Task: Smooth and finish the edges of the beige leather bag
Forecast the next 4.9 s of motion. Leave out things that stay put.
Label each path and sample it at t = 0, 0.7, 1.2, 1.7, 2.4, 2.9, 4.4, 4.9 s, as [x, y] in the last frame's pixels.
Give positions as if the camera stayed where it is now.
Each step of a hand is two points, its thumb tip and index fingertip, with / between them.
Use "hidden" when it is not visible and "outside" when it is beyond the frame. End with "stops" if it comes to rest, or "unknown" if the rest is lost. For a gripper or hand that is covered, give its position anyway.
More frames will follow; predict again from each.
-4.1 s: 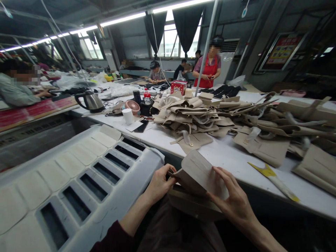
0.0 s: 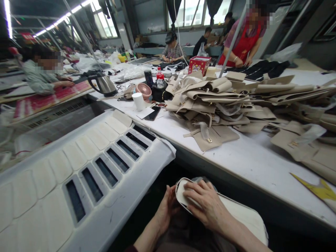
beige leather bag: [219, 217] [220, 216] [220, 216] [222, 217] [224, 217] [222, 217] [215, 209] [214, 211]
left hand: [167, 186]/[180, 185] [175, 184]/[190, 189] [176, 184]/[187, 188] [181, 186]/[179, 199] [181, 186]/[183, 193] [178, 186]/[184, 182] [223, 212]/[233, 216] [241, 233]/[264, 240]
right hand: [188, 205]/[183, 199] [188, 203]/[184, 201] [189, 204]/[184, 200] [191, 206]/[187, 202] [192, 203]/[190, 207] [190, 204]/[186, 203] [253, 206]/[231, 205] [259, 212]/[232, 208]

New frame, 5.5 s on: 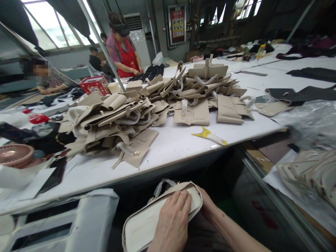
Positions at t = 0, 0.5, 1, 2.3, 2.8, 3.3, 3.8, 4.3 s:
beige leather bag: [162, 219] [160, 221] [158, 220] [169, 217] [168, 216] [167, 218] [162, 217] [159, 218]
cream rounded base panel: [163, 218] [161, 220] [158, 220] [168, 213] [167, 211] [166, 214] [162, 214] [159, 216]
left hand: [185, 210]/[193, 196] [185, 211]/[192, 198] [182, 200]/[191, 184] [189, 186]/[195, 187] [187, 185]/[193, 186] [186, 186]/[192, 186] [173, 187]/[182, 179] [117, 213]/[128, 204]
right hand: [191, 181]/[186, 187] [184, 185]/[181, 188] [195, 196]/[193, 195] [195, 193]/[196, 204] [195, 185]/[198, 198] [188, 186]/[192, 198] [182, 189]/[188, 198] [187, 187]/[182, 183]

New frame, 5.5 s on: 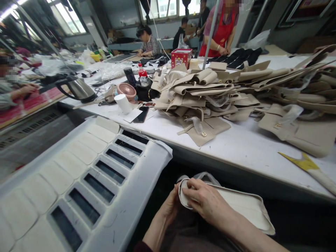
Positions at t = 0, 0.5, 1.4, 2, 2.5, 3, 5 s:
beige leather bag: [226, 208] [227, 209] [230, 209] [232, 205] [231, 211] [230, 209] [218, 205]
cream rounded base panel: [226, 207] [227, 208] [230, 209] [232, 205] [231, 210] [230, 207] [218, 205]
right hand: [188, 199]/[187, 201] [190, 200]/[185, 198] [194, 200]/[186, 195] [194, 201]/[187, 194] [196, 203]/[189, 200] [221, 209]/[213, 202] [215, 169]/[213, 173]

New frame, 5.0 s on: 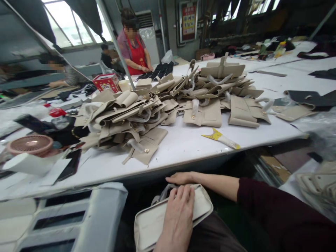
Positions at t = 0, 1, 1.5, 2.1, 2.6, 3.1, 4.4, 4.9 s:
beige leather bag: [173, 217] [177, 222] [173, 225] [175, 221] [173, 219] [174, 219] [172, 217] [172, 215]
left hand: [194, 205]/[193, 188] [147, 209]/[152, 205] [145, 206]/[150, 202] [147, 197]/[150, 205] [147, 216]/[150, 216] [153, 211]/[151, 212] [194, 212]/[194, 221] [194, 211]/[194, 220]
right hand: [165, 179]/[167, 183] [152, 199]/[155, 200] [137, 213]/[137, 215] [145, 217]/[141, 210] [183, 196]/[178, 194] [159, 210]/[155, 204] unknown

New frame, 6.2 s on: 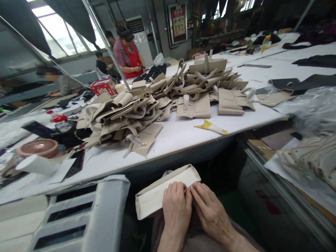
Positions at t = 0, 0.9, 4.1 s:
beige leather bag: [167, 192] [166, 192] [175, 190]
cream rounded base panel: [167, 193] [166, 192] [174, 187]
left hand: [185, 189]/[185, 190] [160, 205]/[160, 207] [200, 153]/[207, 172]
right hand: [199, 203]/[190, 188] [177, 217]/[167, 204] unknown

